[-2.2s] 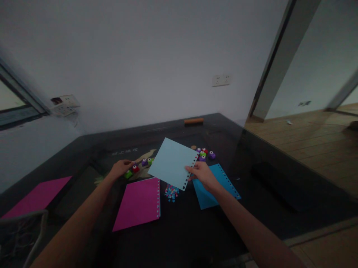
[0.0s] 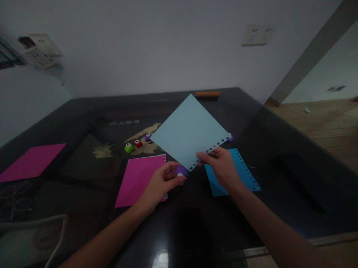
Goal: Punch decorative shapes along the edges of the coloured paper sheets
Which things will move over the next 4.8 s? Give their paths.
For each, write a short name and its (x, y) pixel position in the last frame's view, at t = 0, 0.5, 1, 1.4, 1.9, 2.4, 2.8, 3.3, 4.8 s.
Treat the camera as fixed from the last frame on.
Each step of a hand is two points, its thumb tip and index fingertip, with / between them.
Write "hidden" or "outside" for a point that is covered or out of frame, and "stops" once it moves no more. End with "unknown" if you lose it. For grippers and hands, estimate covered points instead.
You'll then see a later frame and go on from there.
light blue paper sheet: (190, 132) (189, 133) (184, 135) (182, 138) (185, 144) stops
right hand: (197, 154)/(199, 151) (196, 155)/(199, 153) (191, 159)/(194, 158) (189, 161)/(191, 161) stops

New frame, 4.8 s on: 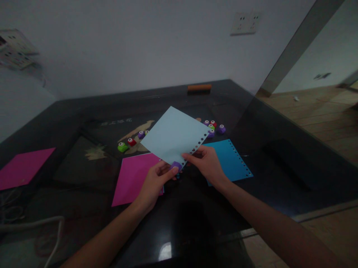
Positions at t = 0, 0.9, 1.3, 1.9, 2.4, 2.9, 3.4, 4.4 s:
light blue paper sheet: (176, 136) (171, 131) (171, 131) (171, 133) (172, 132) (178, 127) (181, 125) (183, 123)
purple craft punch: (176, 167) (175, 167) (175, 167) (175, 166) (177, 166) (175, 167) (173, 168) (168, 162)
left hand: (179, 167)/(180, 160) (179, 168)/(180, 159) (178, 168)/(179, 157) (179, 167)/(180, 160) (180, 167)/(179, 164) (180, 170)/(177, 161) (170, 173)/(178, 159) (169, 168)/(172, 157)
right hand: (181, 156)/(183, 155) (181, 156)/(182, 155) (180, 156)/(182, 157) (181, 156)/(182, 157) (182, 155)/(183, 154) (186, 150)/(187, 149) (188, 147)/(190, 147) (192, 144)/(191, 142)

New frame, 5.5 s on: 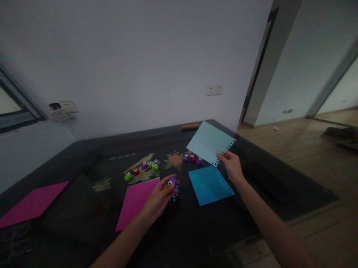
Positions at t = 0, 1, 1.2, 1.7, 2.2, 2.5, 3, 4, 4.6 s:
light blue paper sheet: (210, 142) (221, 141) (220, 141) (220, 141) (208, 149) (199, 163) (197, 169) (210, 179) (210, 180)
purple craft punch: (172, 182) (191, 160) (191, 161) (191, 159) hidden hidden hidden (191, 161) (191, 161)
left hand: (175, 184)/(175, 175) (195, 162)/(193, 160) (194, 163)/(194, 161) (194, 161)/(193, 157) (186, 155)/(187, 155) (185, 162)/(185, 167) (187, 174)/(187, 178) (194, 189)/(193, 177) (197, 196)/(194, 180)
right hand: (216, 154)/(217, 152) (224, 152)/(223, 150) (224, 153)/(223, 151) (224, 152)/(223, 151) (217, 158)/(215, 156) (208, 169)/(206, 166) (209, 166)/(210, 164) (217, 172)/(219, 170) (217, 173)/(219, 171)

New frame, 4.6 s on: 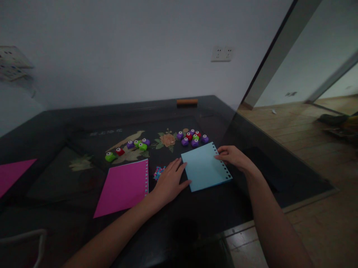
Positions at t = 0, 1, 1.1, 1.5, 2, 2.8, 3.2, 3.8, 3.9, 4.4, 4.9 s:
pink paper sheet: (124, 187) (124, 187) (124, 187) (124, 187) (124, 187) (124, 187) (124, 187) (124, 188) (124, 187) (123, 186) (123, 168)
right hand: (214, 158)/(216, 156) (218, 157)/(218, 157) (218, 158)/(218, 158) (218, 158)/(218, 158) (217, 159)/(218, 157) (199, 149)/(201, 152) (148, 165)/(148, 162) (142, 173)/(146, 162) (143, 173)/(147, 162) (139, 171)/(140, 164) (141, 155)/(139, 154)

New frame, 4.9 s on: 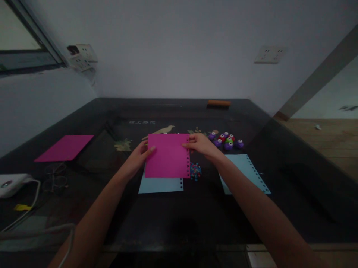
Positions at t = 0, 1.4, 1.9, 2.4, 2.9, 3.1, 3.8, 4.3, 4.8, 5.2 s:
pink paper sheet: (168, 156) (142, 128) (128, 127) (130, 126) (123, 126) (123, 126) (125, 126) (119, 125) (120, 125) (123, 125)
left hand: (156, 147)/(155, 139) (152, 145)/(152, 144) (144, 141)/(144, 137) (146, 141)/(146, 138) (142, 140)/(142, 137) (142, 140)/(142, 137) (144, 139)/(144, 137) (140, 138)/(139, 135) stops
right hand: (182, 148)/(179, 146) (194, 125)/(191, 135) (184, 143)/(184, 146) (178, 142)/(177, 138) (182, 138)/(182, 135) (182, 136)/(182, 133) (180, 137)/(181, 135) (177, 139)/(180, 135) (166, 136)/(169, 132) (164, 140)/(167, 136)

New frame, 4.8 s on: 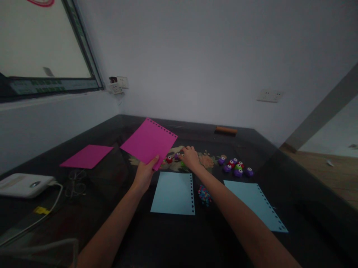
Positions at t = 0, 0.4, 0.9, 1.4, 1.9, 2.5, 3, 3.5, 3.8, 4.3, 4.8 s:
pink paper sheet: (149, 143) (151, 143) (154, 144) (188, 164) (190, 171) (188, 170) (188, 170) (187, 170) (185, 171) (185, 171) (187, 174)
purple craft punch: (177, 157) (177, 157) (183, 151) (224, 179) (224, 183) stops
left hand: (161, 156)/(159, 153) (162, 157)/(160, 153) (165, 158)/(164, 155) (191, 181)/(192, 187) (199, 188)/(200, 200) (198, 188)/(196, 199) (197, 188)/(196, 201) (195, 188)/(194, 203) (194, 191)/(194, 204) (194, 193)/(194, 203) (195, 193)/(191, 206)
right hand: (178, 156)/(181, 152) (176, 159)/(178, 155) (180, 154)/(182, 151) (222, 182)/(218, 175) (220, 187)/(218, 179) (220, 188)/(217, 182) stops

